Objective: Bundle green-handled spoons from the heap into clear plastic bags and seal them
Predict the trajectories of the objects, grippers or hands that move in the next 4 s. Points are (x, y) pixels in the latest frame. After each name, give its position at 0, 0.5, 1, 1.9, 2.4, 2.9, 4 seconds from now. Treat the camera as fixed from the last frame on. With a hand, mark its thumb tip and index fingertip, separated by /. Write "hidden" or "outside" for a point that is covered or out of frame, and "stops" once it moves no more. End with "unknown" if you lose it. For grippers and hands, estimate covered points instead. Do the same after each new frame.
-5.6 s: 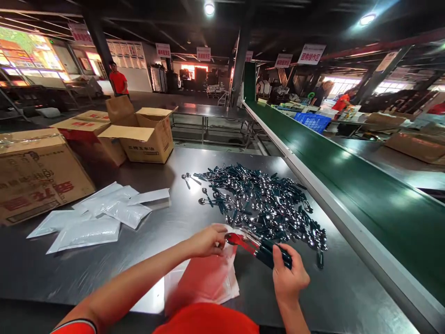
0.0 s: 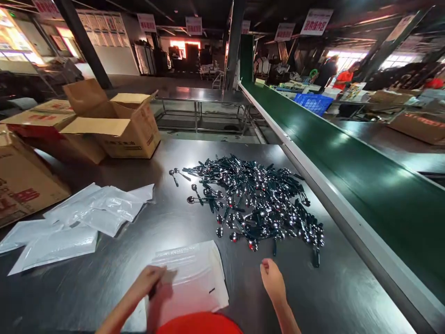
bundle of green-handled spoons: hidden hidden (249, 227) (242, 232) (231, 237) (216, 235) (207, 252)
left hand: (169, 268)/(157, 287) (197, 297)/(184, 299) (194, 298)/(185, 302) (197, 286)/(192, 296) (216, 240)/(211, 246) (214, 232)/(210, 242) (193, 227)/(190, 219)
right hand: (264, 264)/(260, 263) (255, 233)/(246, 221) (249, 237)/(244, 223) (236, 235)/(240, 232) (227, 244)/(229, 238) (207, 238)/(212, 233) (205, 271)/(206, 256)

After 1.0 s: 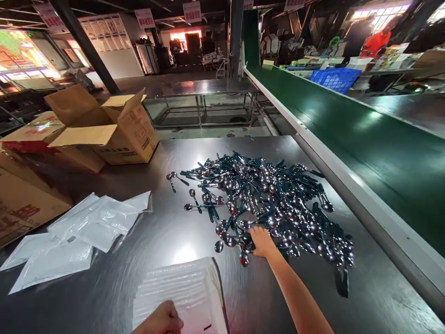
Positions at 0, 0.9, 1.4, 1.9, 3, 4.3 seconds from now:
bundle of green-handled spoons: (254, 238) (241, 253) (224, 264) (205, 263) (192, 287) (179, 297)
left hand: (187, 329)/outside (183, 326)/outside (207, 266)/(200, 273) (201, 260)/(198, 271) (176, 253)/(177, 239) (159, 257)/(163, 231)
right hand: (254, 250)/(249, 232) (233, 258)/(239, 253) (217, 277)/(223, 264) (193, 267)/(203, 257) (188, 313)/(192, 291) outside/(183, 296)

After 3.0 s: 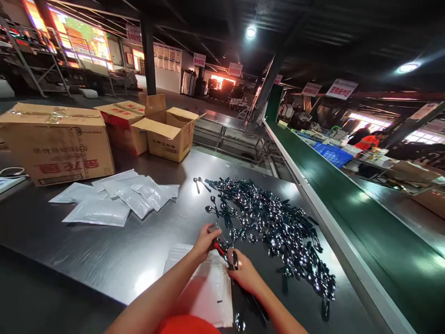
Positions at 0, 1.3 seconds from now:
left hand: (220, 229)/(216, 223) (223, 222)/(217, 210)

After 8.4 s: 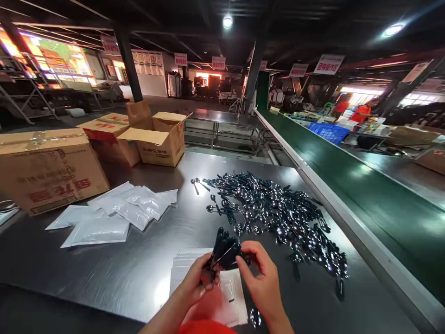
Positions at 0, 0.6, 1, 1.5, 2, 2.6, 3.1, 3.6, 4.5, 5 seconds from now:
bundle of green-handled spoons: (222, 254) (223, 263) (224, 264) (225, 270) (227, 274) (227, 278) (276, 303) (274, 312) (274, 286) (282, 299)
white plastic bag: (210, 295) (210, 295) (210, 295) (210, 295) (210, 295) (210, 295) (205, 293) (202, 290) (216, 293) (229, 301)
left hand: (214, 251)/(215, 264) (210, 255)/(214, 266) (213, 256)/(216, 267) (215, 257)/(216, 269) (215, 257)/(217, 273) (218, 258)/(215, 276) (234, 301)/(233, 304) (229, 297)/(227, 300) (237, 279)/(242, 281) (245, 278)/(244, 281)
right hand: (240, 256)/(240, 253) (237, 259)/(234, 260) (239, 260)/(233, 246) (243, 257)/(239, 258) (238, 264)/(239, 268) (238, 258)/(239, 266) (292, 296)/(292, 302) (294, 313)/(291, 318) (290, 288)/(290, 288) (297, 331)/outside

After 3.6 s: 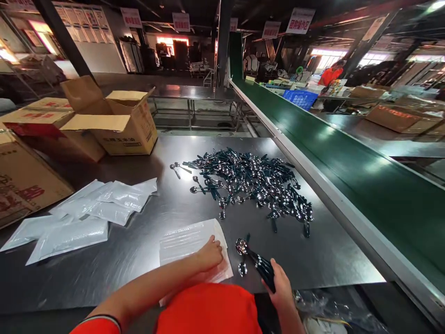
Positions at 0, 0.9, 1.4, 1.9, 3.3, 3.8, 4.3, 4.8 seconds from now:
bundle of green-handled spoons: (257, 261) (252, 244) (257, 254) (261, 260) hidden hidden hidden hidden
white plastic bag: (195, 262) (202, 263) (212, 268) (214, 265) (226, 261) (224, 265) (217, 260) (229, 260)
left hand: (220, 260)/(218, 263) (222, 246)/(227, 245) (228, 244)/(227, 246) (224, 246)/(231, 244) (216, 245)/(222, 249) (222, 237)/(234, 230) (212, 234)/(224, 232) (217, 230)/(216, 247)
right hand: (272, 257)/(271, 261) (266, 242)/(266, 242) (270, 274)/(273, 277) (276, 282)/(280, 283) (239, 244)/(232, 238) (228, 244)/(234, 246) (318, 254)/(314, 258) (297, 271)/(284, 258)

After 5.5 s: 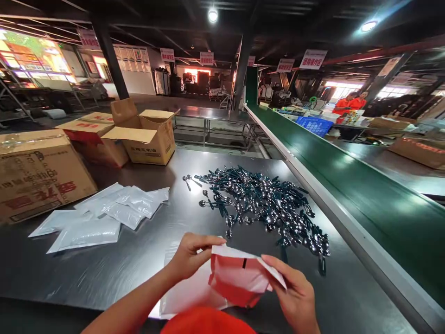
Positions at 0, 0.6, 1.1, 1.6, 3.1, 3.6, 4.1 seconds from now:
white plastic bag: (240, 276) (238, 259) (208, 250) (140, 205) stops
bundle of green-handled spoons: hidden hidden hidden hidden (300, 235) (283, 239) (251, 240)
left hand: (217, 247)/(225, 245) (218, 244)/(220, 238) (191, 222)/(193, 234) (169, 243)/(165, 236) unknown
right hand: (267, 270)/(261, 259) (254, 265)/(260, 264) unknown

